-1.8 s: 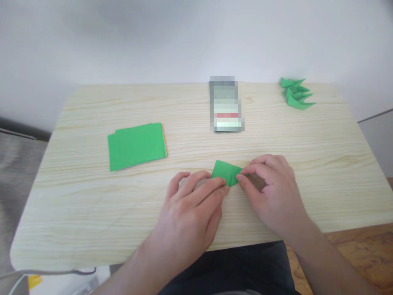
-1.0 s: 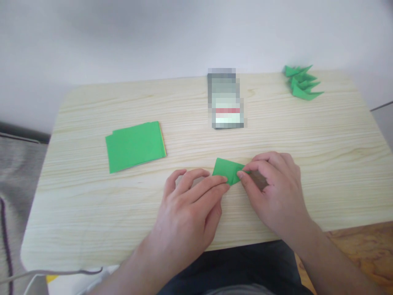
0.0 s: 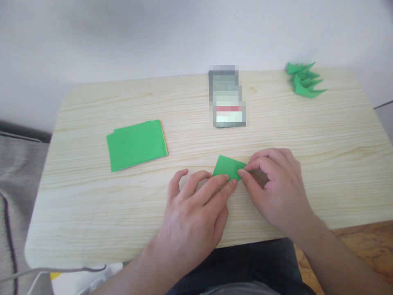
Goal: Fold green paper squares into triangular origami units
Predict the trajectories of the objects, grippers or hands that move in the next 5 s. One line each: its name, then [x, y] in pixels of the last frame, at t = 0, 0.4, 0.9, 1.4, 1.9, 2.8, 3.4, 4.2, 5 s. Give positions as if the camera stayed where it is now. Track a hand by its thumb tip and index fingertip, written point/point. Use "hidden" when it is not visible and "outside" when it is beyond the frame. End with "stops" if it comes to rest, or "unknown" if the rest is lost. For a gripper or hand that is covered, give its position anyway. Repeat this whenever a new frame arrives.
folded green origami paper: [230, 169] [229, 169] [229, 168] [229, 168] [231, 168] [238, 178] [240, 183] [241, 181] [239, 180]
left hand: [226, 200]/[240, 184] [228, 204]/[239, 185] [230, 204]/[241, 185] [232, 205]/[242, 185] [231, 205]/[241, 184] [240, 215]/[248, 195] [233, 201]/[242, 195] [234, 188]/[232, 190] [231, 187]/[231, 186]
right hand: [243, 172]/[248, 173] [245, 171]/[248, 172] [245, 170]/[248, 172] [244, 171]/[249, 174] [248, 171]/[250, 167] [256, 169]/[252, 168] [249, 186]/[247, 177] [249, 195]/[251, 198] [245, 190]/[244, 185]

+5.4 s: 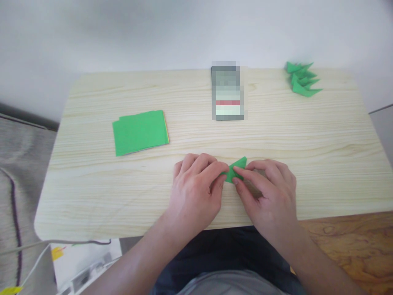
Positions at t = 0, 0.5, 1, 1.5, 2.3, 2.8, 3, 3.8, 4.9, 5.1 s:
folded green origami paper: [233, 170] [234, 172] [236, 173] [231, 189] [234, 160] [221, 124] [218, 133] [219, 140] [214, 132] [215, 132]
left hand: [224, 175]/[228, 174] [217, 175]/[228, 175] [219, 178]/[229, 176] [235, 219]/[243, 205] [225, 152]/[220, 159] [220, 127]/[204, 129] [218, 128]/[207, 136] [227, 141]/[222, 133] [215, 124]/[208, 129] [215, 124]/[209, 130]
right hand: [239, 180]/[236, 172] [246, 184]/[237, 171] [237, 211]/[238, 184] [241, 181]/[238, 172] [233, 155]/[236, 147] [225, 126]/[229, 124] [222, 136]/[224, 126] [225, 141]/[234, 133] [232, 135]/[229, 124] [230, 142]/[226, 118]

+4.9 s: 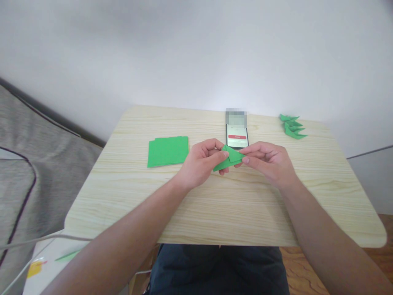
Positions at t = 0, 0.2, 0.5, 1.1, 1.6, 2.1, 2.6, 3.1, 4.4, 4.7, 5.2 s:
folded green origami paper: [230, 158] [231, 158] [230, 158] [230, 153] [233, 152] [234, 152] [238, 154] [239, 154] [236, 157] [240, 159] [234, 161]
left hand: [232, 153]/[226, 155] [232, 153]/[226, 156] [231, 152]/[224, 155] [237, 160]/[230, 138] [236, 158]/[231, 158] [234, 156]/[230, 153] [234, 158]/[232, 155] [234, 158]/[232, 156] [233, 162]/[236, 155] [234, 161]/[236, 155] [236, 157]/[231, 160]
right hand: [243, 161]/[241, 154] [241, 166]/[239, 150] [239, 168]/[238, 157] [239, 157]/[241, 158] [240, 156]/[242, 156] [241, 155]/[244, 153] [245, 153]/[242, 143] [242, 157]/[241, 142] [246, 157]/[243, 153] [247, 158]/[243, 158] [238, 164]/[239, 158]

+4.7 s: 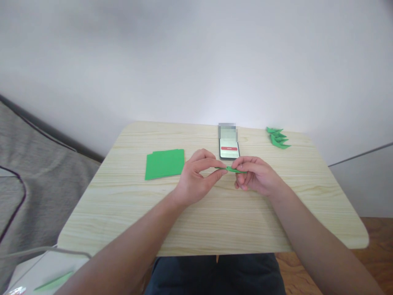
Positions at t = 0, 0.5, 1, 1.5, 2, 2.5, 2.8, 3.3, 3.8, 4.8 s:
left hand: [226, 171]/[227, 166] [227, 168]/[224, 170] [225, 173]/[224, 171] [223, 171]/[223, 171] [220, 166]/[217, 164] [224, 170]/[223, 165] [222, 166]/[222, 166] [218, 164]/[218, 164] [215, 163]/[210, 162] [225, 170]/[220, 168]
right hand: [237, 168]/[234, 168] [230, 174]/[230, 168] [229, 172]/[230, 174] [227, 172]/[229, 174] [231, 167]/[230, 165] [233, 168]/[235, 167] [233, 169]/[235, 167] [234, 167]/[236, 166] [233, 169]/[235, 165] [233, 173]/[231, 171]

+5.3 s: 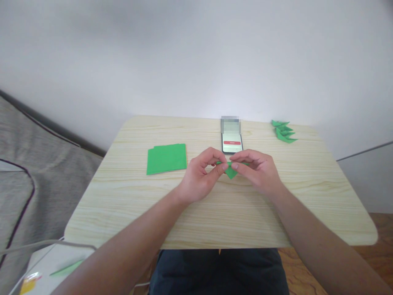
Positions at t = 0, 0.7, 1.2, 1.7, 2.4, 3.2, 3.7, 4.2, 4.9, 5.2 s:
folded green origami paper: [230, 170] [230, 164] [230, 163] [231, 163] [228, 162] [227, 161] [226, 160] [225, 157] [227, 158] [229, 165]
left hand: [229, 166]/[226, 165] [227, 161]/[223, 163] [226, 160]/[224, 161] [229, 164]/[227, 162] [224, 158]/[222, 159] [223, 156]/[220, 157] [221, 155]/[219, 155] [217, 151]/[215, 151] [219, 152]/[216, 153] [228, 160]/[224, 161]
right hand: [233, 166]/[232, 160] [234, 162]/[233, 161] [234, 162]/[233, 160] [233, 163]/[232, 162] [236, 161]/[235, 157] [237, 158]/[234, 161] [236, 160]/[233, 160] [239, 156]/[236, 158] [240, 156]/[239, 157] [233, 164]/[231, 166]

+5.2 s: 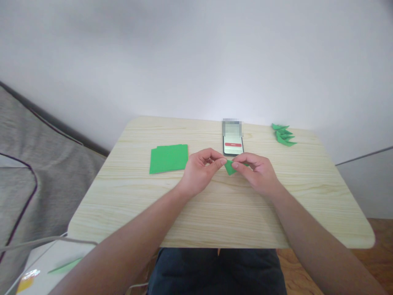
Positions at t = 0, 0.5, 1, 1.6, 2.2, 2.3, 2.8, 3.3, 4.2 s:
folded green origami paper: [230, 166] [228, 164] [231, 159] [231, 157] [231, 158] [232, 159] [232, 161] stops
left hand: [229, 161]/[226, 162] [227, 158]/[223, 160] [227, 166]/[222, 172] [224, 164]/[223, 168] [224, 160]/[223, 163] [226, 161]/[224, 165] [226, 161]/[225, 165] [229, 162]/[227, 160] [229, 159]/[229, 162]

